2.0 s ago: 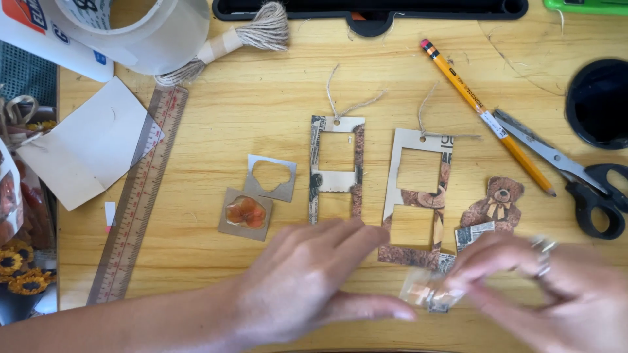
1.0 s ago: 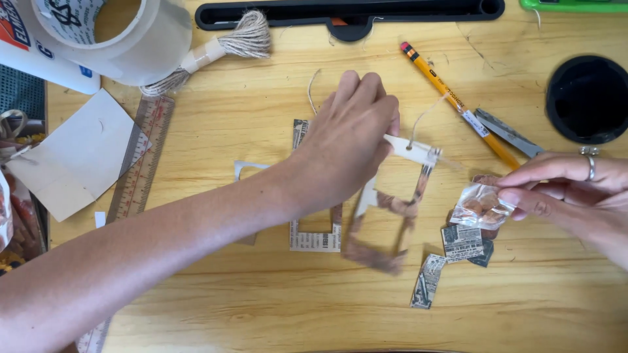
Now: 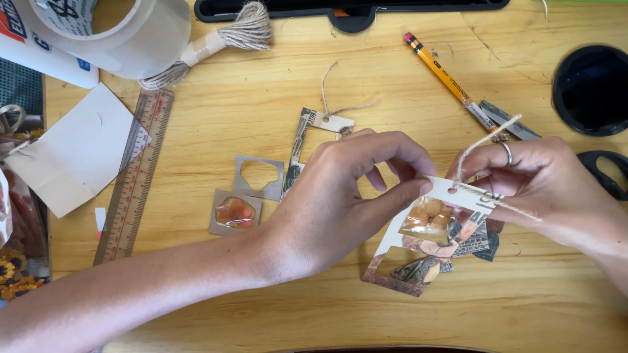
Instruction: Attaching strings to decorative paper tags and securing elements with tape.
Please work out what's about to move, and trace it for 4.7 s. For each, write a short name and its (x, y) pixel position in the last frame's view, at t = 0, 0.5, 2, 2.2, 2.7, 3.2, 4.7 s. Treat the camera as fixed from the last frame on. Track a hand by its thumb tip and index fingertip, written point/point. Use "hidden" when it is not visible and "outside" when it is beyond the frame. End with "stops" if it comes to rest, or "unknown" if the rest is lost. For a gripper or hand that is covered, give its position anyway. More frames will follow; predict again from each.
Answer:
pressed orange flower in clear film: (429, 216) (427, 220) (428, 226) (429, 227) (432, 222) (431, 228) (433, 236)
brown and cream two-window tag with twine: (427, 240) (427, 245) (428, 251) (428, 253) (435, 252) (433, 256) (436, 263)
left hand: (426, 187)/(431, 188) (424, 190)/(426, 190) (419, 192)/(423, 193) (419, 190)/(422, 192) (419, 191)/(418, 194) (417, 196)/(414, 201) (424, 196)/(417, 203)
right hand: (464, 208)/(457, 188) (460, 214)/(455, 188) (464, 220)/(455, 207) (463, 223)/(455, 204) (462, 221)/(454, 210) (465, 222)/(451, 211) (474, 224)/(458, 216)

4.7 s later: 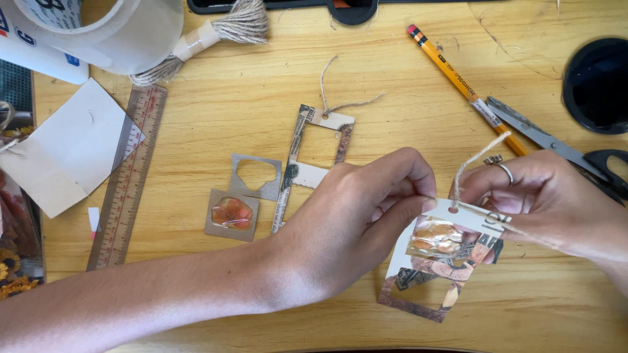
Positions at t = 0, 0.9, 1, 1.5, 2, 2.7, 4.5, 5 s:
pressed orange flower in clear film: (436, 236) (447, 233) (446, 231) (442, 224) (448, 195) (495, 139) (385, 292) (396, 286)
brown and cream two-window tag with twine: (438, 264) (448, 256) (444, 255) (439, 249) (419, 281) (431, 179) stops
roll of clear packing tape: (103, 26) (103, 26) (103, 26) (103, 26) (103, 26) (103, 26) (79, 60) (262, 193)
left hand: (428, 199)/(420, 206) (428, 195)/(423, 201) (425, 194)/(420, 202) (418, 192)/(415, 197) (416, 230)/(416, 230) (260, 237)/(273, 175) (175, 80)/(149, 9) (270, 243)/(262, 224)
right hand: (478, 225)/(462, 216) (482, 217)/(468, 204) (494, 213)/(471, 204) (495, 216)/(468, 205) (476, 182)/(465, 170) (553, 131)/(544, 122) (399, 284)/(386, 259) (394, 275)/(393, 268)

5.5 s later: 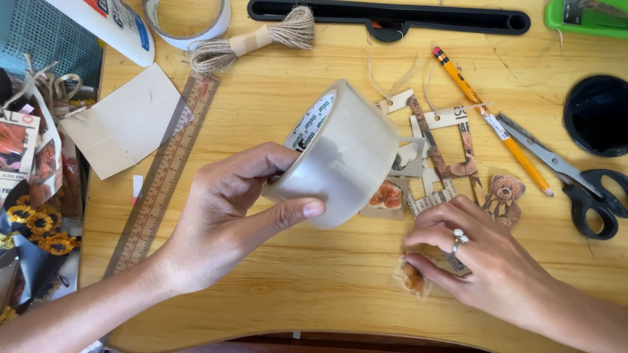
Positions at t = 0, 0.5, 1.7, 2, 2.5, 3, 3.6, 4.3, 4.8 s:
pressed orange flower in clear film: (413, 277) (414, 273) (397, 275) stops
roll of clear packing tape: (334, 154) (326, 156) (334, 174) (336, 157) (322, 242) (327, 241) (329, 217) (330, 212) (330, 212)
left hand: (319, 207)/(313, 192) (313, 210)/(309, 194) (322, 233)/(330, 182) (328, 181)/(324, 193) (295, 270)/(325, 266) (330, 320)/(356, 270) (329, 282)/(358, 194) (331, 278)/(367, 203) (337, 277)/(372, 218)
right hand: (409, 264)/(409, 248) (406, 262)/(402, 244) (434, 198)/(433, 178) (382, 199)/(384, 175) (368, 277)/(334, 165) (374, 309)/(339, 202) (366, 271)/(368, 194) (397, 218)/(377, 181) (373, 247)/(376, 185)

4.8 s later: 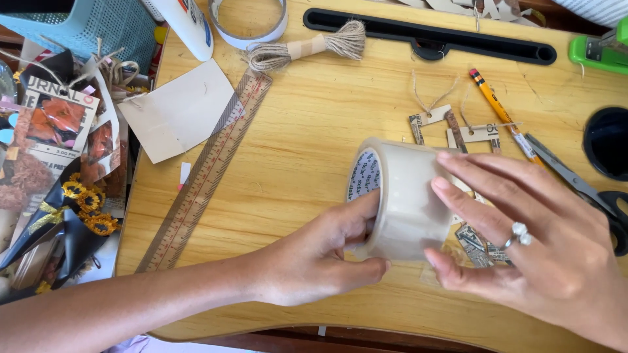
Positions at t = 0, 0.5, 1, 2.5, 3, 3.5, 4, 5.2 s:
roll of clear packing tape: (400, 200) (397, 186) (400, 191) (400, 193) (392, 205) (361, 200) (377, 207) (358, 201)
left hand: (392, 265)/(425, 213) (410, 250)/(424, 180) (421, 255)/(426, 179) (422, 258)/(424, 201) (412, 308)/(369, 270) (399, 252)/(383, 251) (418, 258)/(404, 240) (410, 243)/(392, 233)
right hand: (425, 240)/(439, 180) (413, 241)/(432, 215) (436, 234)/(451, 215) (429, 249)/(451, 232) (432, 256)/(418, 240) (422, 218)/(424, 188) (439, 233)/(441, 217) (426, 223)/(424, 197)

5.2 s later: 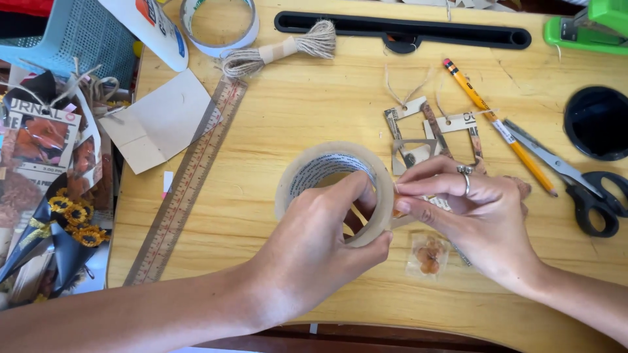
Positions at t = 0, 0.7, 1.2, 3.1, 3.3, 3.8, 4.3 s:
roll of clear packing tape: (335, 196) (340, 193) (342, 222) (381, 349) (382, 349) (378, 345) (380, 341)
left hand: (386, 235)/(366, 225) (393, 229)/(370, 221) (384, 259)/(360, 251) outside (360, 310)/(386, 289) (391, 281)/(412, 265) (380, 274)/(401, 266)
right hand: (404, 213)/(400, 188) (404, 197)/(404, 186) (409, 178)/(404, 173) (404, 284)/(408, 287) (399, 288)/(404, 291) (398, 277)/(399, 274) (426, 284)/(395, 254)

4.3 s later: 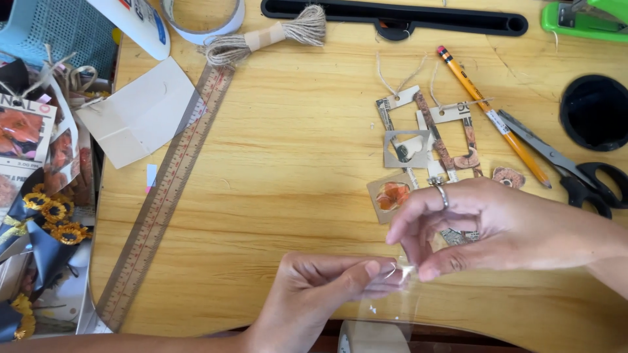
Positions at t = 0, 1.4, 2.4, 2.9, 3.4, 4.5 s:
pressed orange flower in clear film: hidden (471, 248) (452, 235) (428, 234) (411, 253) (438, 209)
left hand: (374, 270)/(395, 262) (363, 254)/(385, 256) (375, 261)/(392, 254) (382, 273)/(399, 277) (376, 268)/(394, 258) (362, 263)/(378, 256)
right hand: (421, 280)/(390, 249) (466, 243)/(468, 251) (443, 257)/(432, 250) (422, 246)/(421, 252) (430, 282)/(407, 253) (467, 212)/(463, 202)

